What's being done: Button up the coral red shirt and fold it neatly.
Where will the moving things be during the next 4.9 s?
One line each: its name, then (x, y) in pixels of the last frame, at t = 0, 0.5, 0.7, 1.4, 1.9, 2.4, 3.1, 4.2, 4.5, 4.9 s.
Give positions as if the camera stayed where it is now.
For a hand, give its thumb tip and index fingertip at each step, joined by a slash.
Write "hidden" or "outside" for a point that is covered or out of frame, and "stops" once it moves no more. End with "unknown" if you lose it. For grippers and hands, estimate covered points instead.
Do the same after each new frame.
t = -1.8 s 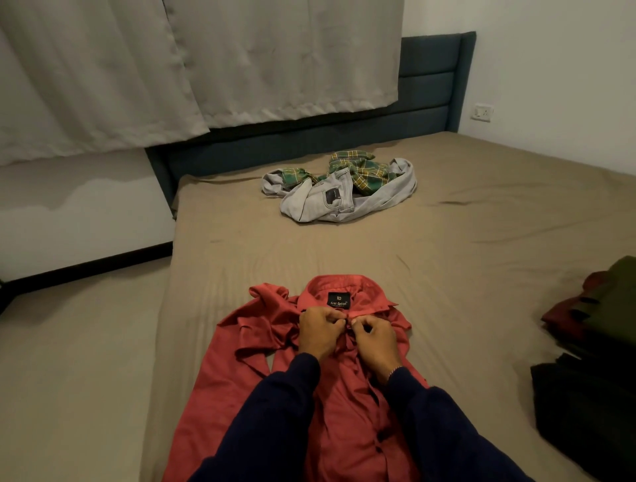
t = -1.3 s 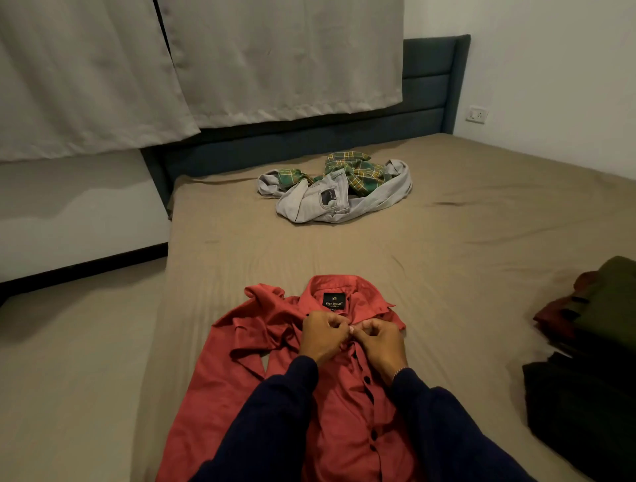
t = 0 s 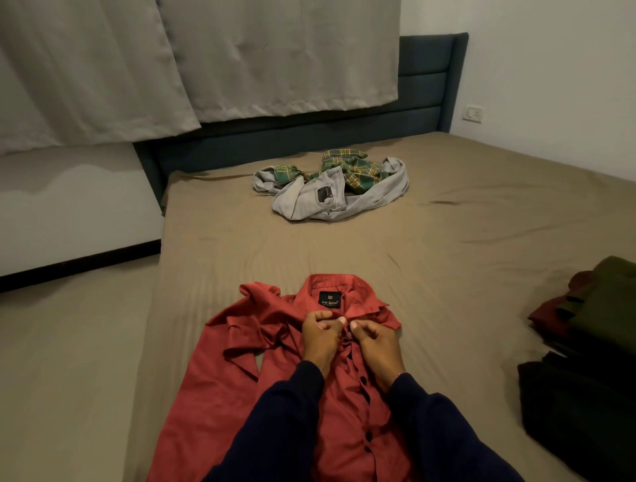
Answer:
coral red shirt: (345, 422) (337, 414) (338, 408) (337, 407) (337, 417) stops
left hand: (343, 320)/(332, 318) (309, 317)/(305, 307) (302, 310)/(296, 307) (346, 271)/(334, 284) (352, 289)/(348, 297) (355, 284)/(347, 296) (352, 301)/(355, 295) (357, 295)/(357, 300) (356, 289)/(357, 300) (359, 286)/(355, 303)
right hand: (352, 325)/(344, 326) (384, 306)/(385, 290) (376, 302)/(373, 300) (349, 292)/(347, 285) (365, 295)/(365, 288) (361, 298)/(365, 291) (362, 304)/(365, 297) (362, 301)/(367, 291) (362, 298)/(364, 289) (368, 298)/(367, 294)

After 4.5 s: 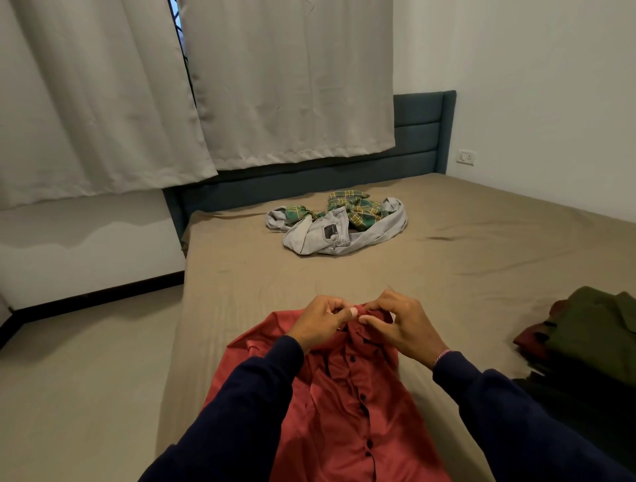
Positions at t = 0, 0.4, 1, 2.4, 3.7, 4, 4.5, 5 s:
coral red shirt: (341, 419) (340, 419) (341, 420) (342, 421) (345, 420) (339, 423) (340, 433) (326, 417)
left hand: (356, 311)/(357, 320) (359, 309)/(355, 323) (359, 308)/(362, 312) (360, 323)/(358, 326) (332, 307)/(339, 308) (320, 325)/(330, 325) (331, 336)/(325, 399) (319, 360)/(335, 360)
right hand: (361, 318)/(363, 311) (366, 318)/(365, 315) (371, 315)/(366, 317) (369, 317)/(370, 333) (367, 321)/(374, 310) (387, 365)/(376, 340) (365, 356)/(367, 354) (330, 307)/(290, 293)

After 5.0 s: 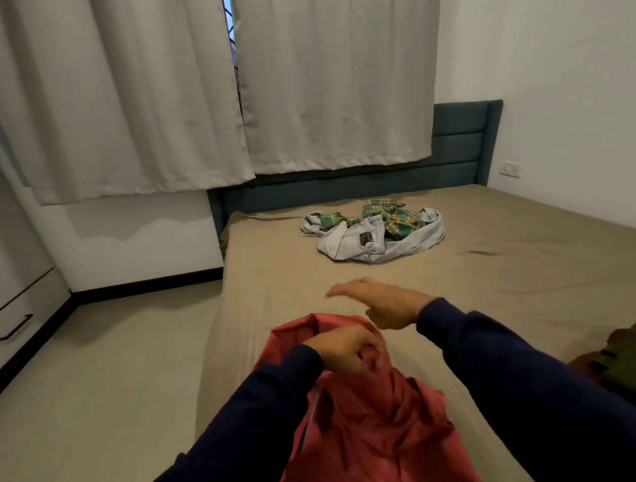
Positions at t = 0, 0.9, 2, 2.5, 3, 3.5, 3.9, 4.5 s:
coral red shirt: (363, 422) (362, 419) (368, 395) (355, 313) (365, 232) (379, 217) (359, 244) (371, 243)
left hand: (358, 365)/(375, 367) (331, 395)/(305, 386) (317, 332)/(312, 324) (277, 232)/(269, 210) (233, 111)/(224, 87) (213, 98)/(207, 79) (229, 125)/(219, 106) (215, 116)/(215, 96)
right hand: (370, 314)/(331, 297) (367, 285)/(377, 295) (429, 284)/(432, 283) (458, 206)/(458, 204) (498, 88)/(505, 84) (512, 41)/(516, 40) (513, 127)/(518, 94) (520, 157)/(565, 122)

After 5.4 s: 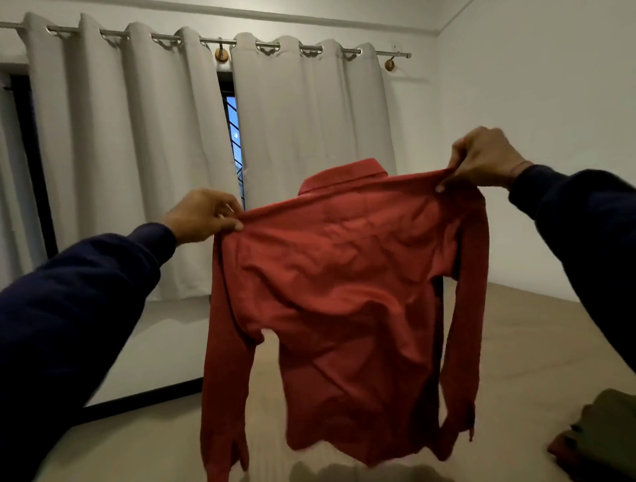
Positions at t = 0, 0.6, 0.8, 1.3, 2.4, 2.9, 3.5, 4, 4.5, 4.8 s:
coral red shirt: (356, 313) (360, 319) (352, 302) (344, 313) (352, 349) (352, 400) (359, 414) (377, 431) (364, 410) (365, 409)
left hand: (239, 232)/(240, 222) (232, 214)/(226, 215) (225, 206)/(222, 210) (215, 189)/(221, 196) (274, 285)/(273, 283) (296, 350)/(295, 348) (300, 360)/(295, 356) (386, 383)/(386, 384) (420, 399)/(404, 400) (424, 389)/(407, 392)
right hand: (439, 196)/(452, 180) (430, 193)/(440, 183) (438, 178)/(443, 177) (451, 184)/(457, 187) (407, 275)/(409, 275) (390, 342)/(390, 341) (389, 352)/(397, 350) (422, 387)/(431, 391) (448, 364)/(444, 356) (417, 377)/(419, 387)

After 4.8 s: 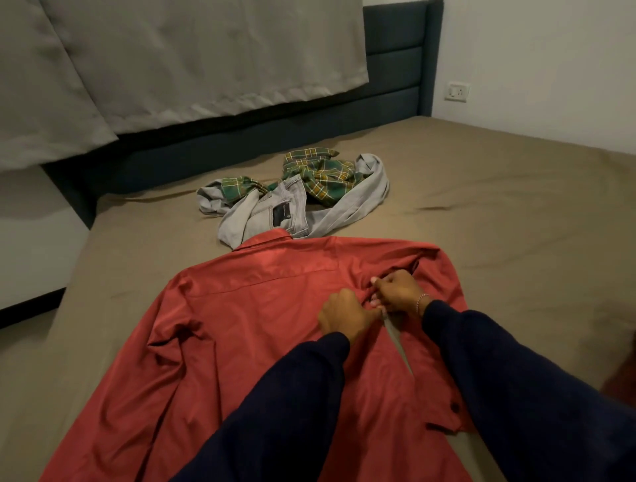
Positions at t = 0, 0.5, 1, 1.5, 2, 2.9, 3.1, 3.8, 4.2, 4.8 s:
coral red shirt: (288, 343) (286, 344) (289, 348) (268, 348) (261, 359) (217, 368) (215, 374) (213, 449) outside outside
left hand: (383, 306)/(355, 308) (382, 318)/(366, 325) (375, 316)/(360, 317) (359, 332)/(339, 325) (342, 332)/(327, 332) (267, 342)/(254, 348) (262, 350)/(257, 353) (318, 464)/(325, 457) outside outside
right hand: (371, 281)/(374, 297) (405, 266)/(413, 259) (375, 262)/(407, 269) (363, 251)/(368, 257) (386, 275)/(385, 290) (248, 259)/(254, 256) (257, 287)/(256, 279) (342, 411)/(317, 403) outside outside

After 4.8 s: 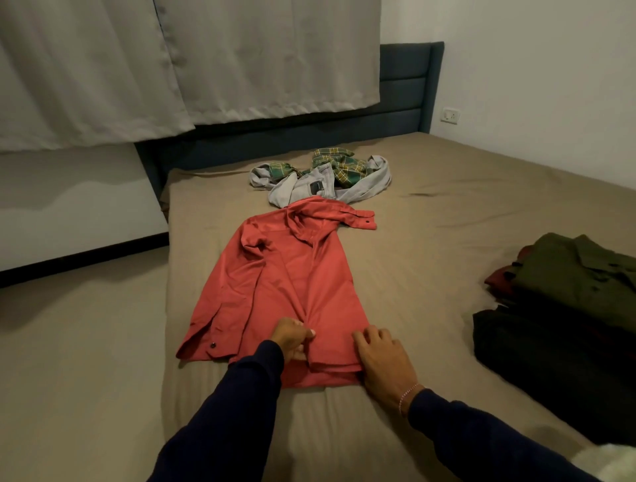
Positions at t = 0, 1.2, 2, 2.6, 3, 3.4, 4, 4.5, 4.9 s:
coral red shirt: (291, 288) (294, 298) (290, 299) (279, 302) (287, 303) (299, 310) (300, 317) (303, 318) (293, 313)
left hand: (314, 335)/(307, 329) (327, 359)/(321, 366) (237, 367)/(235, 367) (234, 370)/(219, 381) (247, 369)/(228, 368) (257, 399)/(247, 400) (263, 386)/(234, 396) (241, 396)/(238, 406) (232, 347)/(227, 348)
right hand: (360, 371)/(358, 344) (392, 374)/(395, 377) (263, 406)/(262, 390) (278, 362)/(284, 361) (360, 356)/(380, 356) (396, 354)/(415, 364) (399, 367)/(415, 373) (409, 372)/(427, 376) (303, 343)/(319, 343)

